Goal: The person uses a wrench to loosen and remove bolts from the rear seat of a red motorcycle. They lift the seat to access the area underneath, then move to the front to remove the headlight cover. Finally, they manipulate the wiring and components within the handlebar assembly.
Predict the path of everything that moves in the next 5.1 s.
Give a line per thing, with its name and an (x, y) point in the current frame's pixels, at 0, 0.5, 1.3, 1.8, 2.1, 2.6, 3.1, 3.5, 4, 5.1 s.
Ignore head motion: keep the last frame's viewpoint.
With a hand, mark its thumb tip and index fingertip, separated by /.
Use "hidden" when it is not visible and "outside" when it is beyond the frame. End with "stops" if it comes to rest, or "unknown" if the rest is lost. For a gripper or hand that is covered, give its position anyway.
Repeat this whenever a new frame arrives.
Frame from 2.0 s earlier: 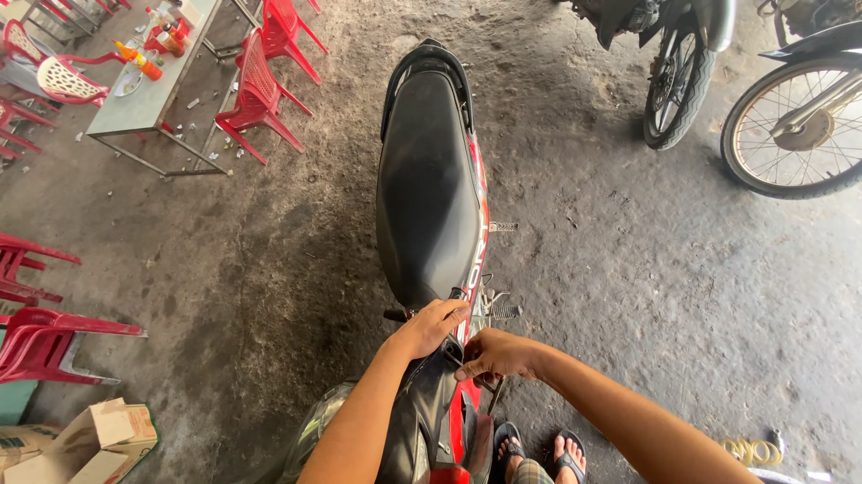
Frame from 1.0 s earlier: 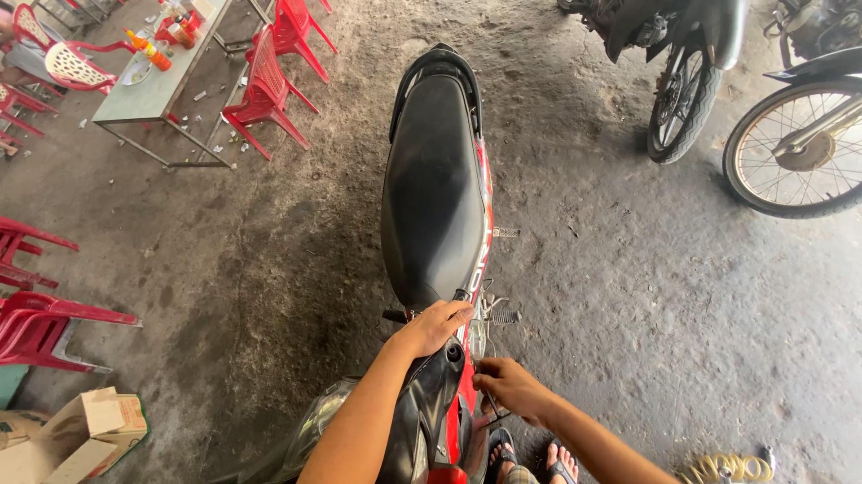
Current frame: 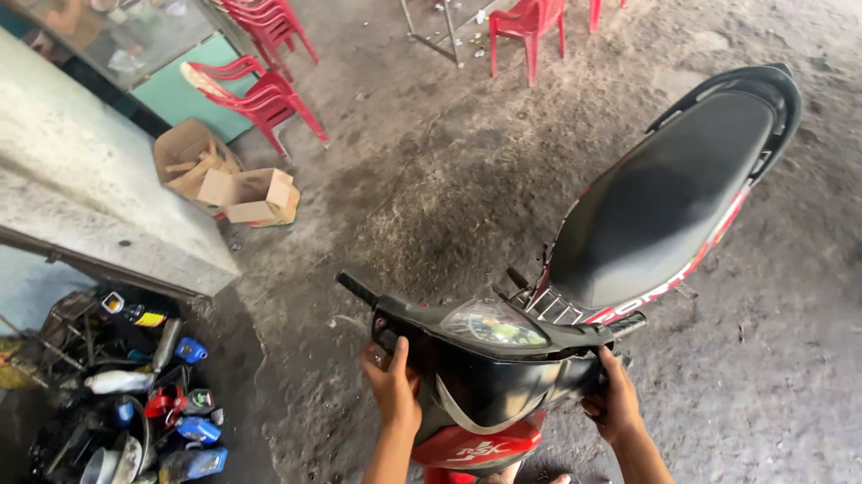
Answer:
black headlight cover: (492, 386) (495, 392) (485, 407) (475, 421) (459, 431) (456, 437) (458, 437) (459, 418) (464, 415) (485, 411)
left hand: (400, 346)/(380, 340) (396, 337)/(400, 325) (388, 324)/(411, 318) (371, 318)/(406, 320) (366, 313)/(394, 313) (358, 329)/(393, 324) (363, 342)/(394, 330) (329, 334)/(371, 328) (416, 401)/(409, 392) (444, 420)/(441, 411)
right hand: (612, 353)/(596, 365) (621, 370)/(602, 368) (635, 402)/(608, 396) (630, 441)/(606, 431) (609, 478)/(593, 462) outside/(587, 454) outside/(599, 459) (594, 460)/(602, 413) (599, 457)/(595, 413) (582, 437)/(589, 436)

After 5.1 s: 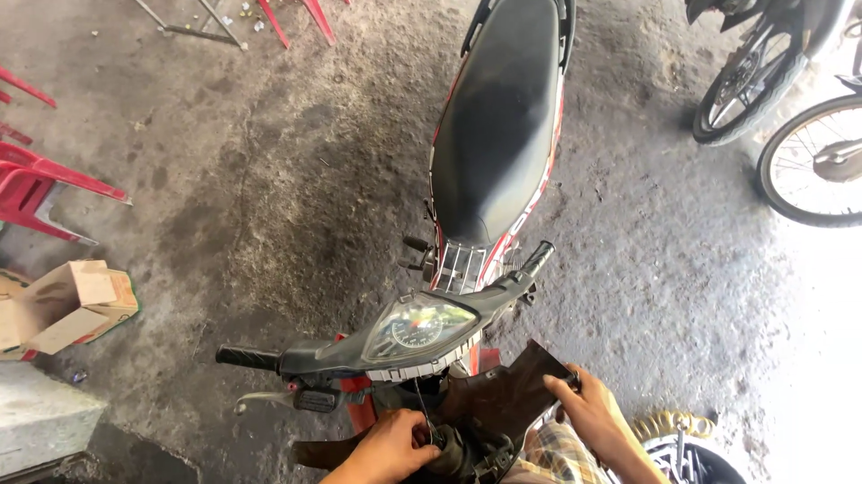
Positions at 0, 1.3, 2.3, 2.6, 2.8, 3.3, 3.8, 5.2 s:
black headlight cover: (465, 423) (471, 430) (484, 434) (487, 434) (508, 433) (490, 466) (469, 455) (462, 461)
left hand: (431, 452)/(423, 443) (448, 445)/(420, 436) (471, 401)/(462, 406) (479, 396)/(476, 397) (509, 407)/(513, 409) (514, 415)/(525, 404) (458, 464)/(438, 444) (432, 432)/(431, 417)
right hand: (550, 381)/(552, 371) (559, 378)/(571, 350) (559, 382)/(562, 350) (578, 383)/(575, 357) (602, 396)/(583, 409) (571, 390)/(567, 422) (504, 434)/(513, 432) (480, 445)/(506, 446)

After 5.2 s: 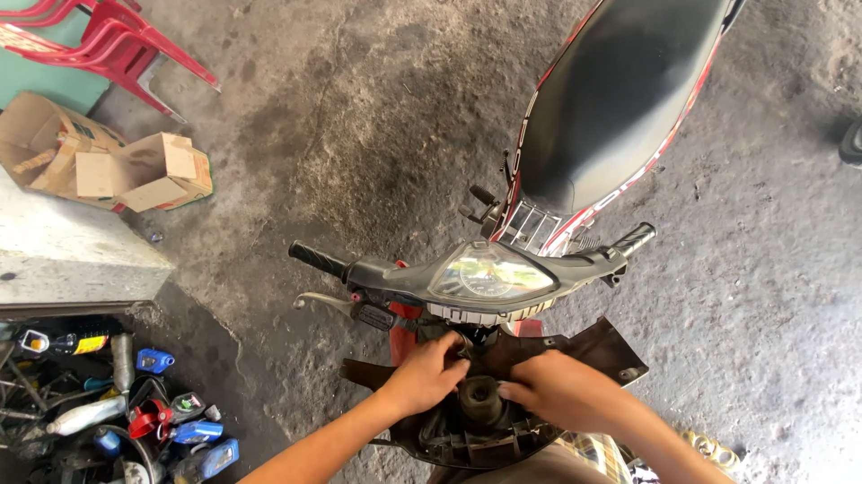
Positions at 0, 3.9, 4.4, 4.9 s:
black headlight cover: (488, 401) (637, 371) stops
motorcycle handlebar with speedometer: (490, 276) (490, 276) (483, 265) (526, 253)
right hand: (509, 393)/(534, 403) (568, 397)/(562, 397) unknown

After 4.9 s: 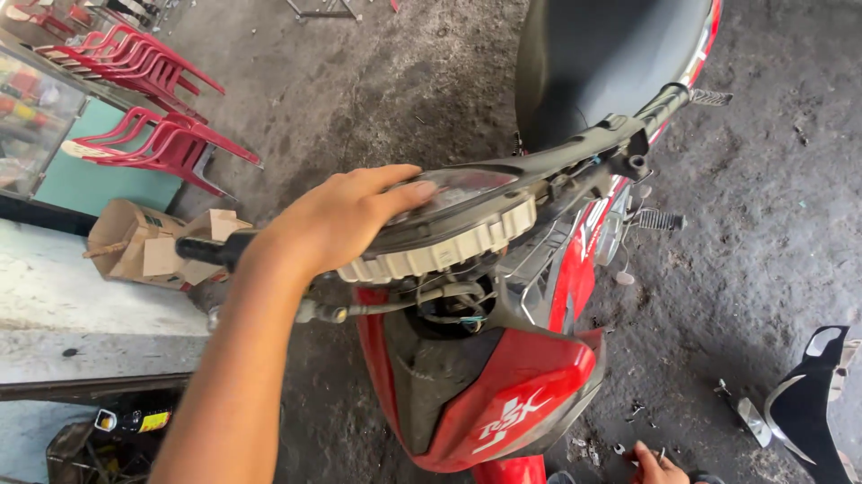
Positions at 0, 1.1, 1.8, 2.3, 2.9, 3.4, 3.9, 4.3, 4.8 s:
metal T-handle wrench: hidden hidden (463, 386) (450, 393) (455, 386) (458, 382) (455, 378) (445, 382) (448, 382)
motorcycle handlebar with speedometer: (444, 208) (480, 213) (467, 214) stops
thin wire: hidden hidden (416, 319) (401, 316) (404, 313) (406, 303) (395, 306) stops
left hand: (423, 190)/(409, 174) (406, 200)/(397, 156) (317, 202)/(339, 173) (321, 330)/(326, 333) (339, 305)/(344, 295) (357, 323)/(351, 299) (337, 312)/(335, 288) (335, 319)/(330, 322) (327, 310)/(328, 306)
right hand: (642, 448)/(633, 458) (450, 324)/(466, 283) (446, 318)/(443, 310) (437, 309)/(432, 305) (442, 308)/(438, 298) (446, 306)/(438, 298) (445, 301)/(443, 297) (440, 301)/(435, 295) (448, 294)/(440, 292)

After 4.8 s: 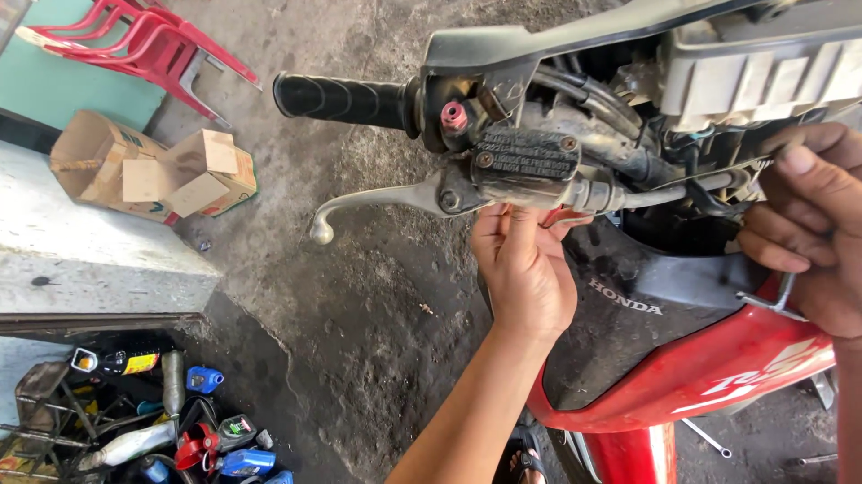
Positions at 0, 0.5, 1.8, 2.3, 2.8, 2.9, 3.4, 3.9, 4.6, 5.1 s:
metal T-handle wrench: (784, 290) (782, 285) (778, 271) hidden hidden hidden hidden hidden (773, 267) (777, 270)
motorcycle handlebar with speedometer: (741, 54) (741, 54) (771, 54) (719, 50) (728, 36) (723, 30) (726, 52) (753, 42) (827, 28) (856, 36)
left hand: (532, 202)/(535, 194) (529, 211)/(537, 202) (530, 200)/(523, 194) (529, 180)/(527, 187) (503, 187)/(506, 166) (502, 193)/(508, 170) (495, 206)/(507, 224) (492, 209)/(504, 234) (524, 205)/(522, 226) (540, 205)/(537, 204)
right hand: (796, 154)/(782, 152) (802, 142)/(788, 156) outside (801, 123)/(777, 140) outside/(842, 136) (837, 119)/(819, 116) (791, 140)/(756, 141) (787, 148)/(754, 142) (816, 139)/(796, 138) (824, 141)/(817, 137)

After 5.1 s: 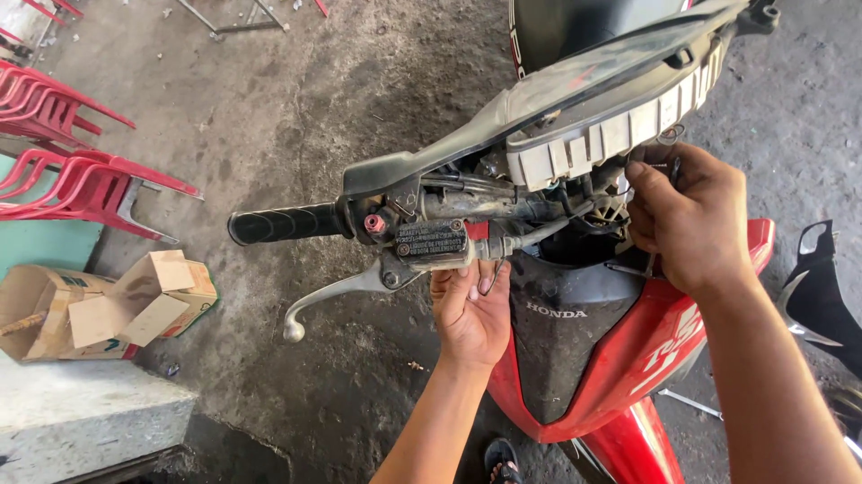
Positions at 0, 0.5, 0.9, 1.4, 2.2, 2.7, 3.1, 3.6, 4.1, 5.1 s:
left hand: (463, 267)/(459, 267) (471, 270)/(453, 262) (444, 261)/(455, 267) (450, 259)/(455, 253) (463, 257)/(460, 258) (449, 250)/(455, 239) (452, 250)/(457, 244) (447, 251)/(467, 250) (472, 256)/(463, 235) (468, 249)/(471, 234)
right hand: (638, 166)/(634, 164) (638, 168)/(632, 166) (637, 168)/(631, 167) (638, 164)/(632, 160) (647, 162)/(639, 158) (644, 163)/(637, 158) (645, 161)/(637, 161) (649, 159)/(640, 159) (654, 158)/(648, 158) (656, 153)/(647, 159)

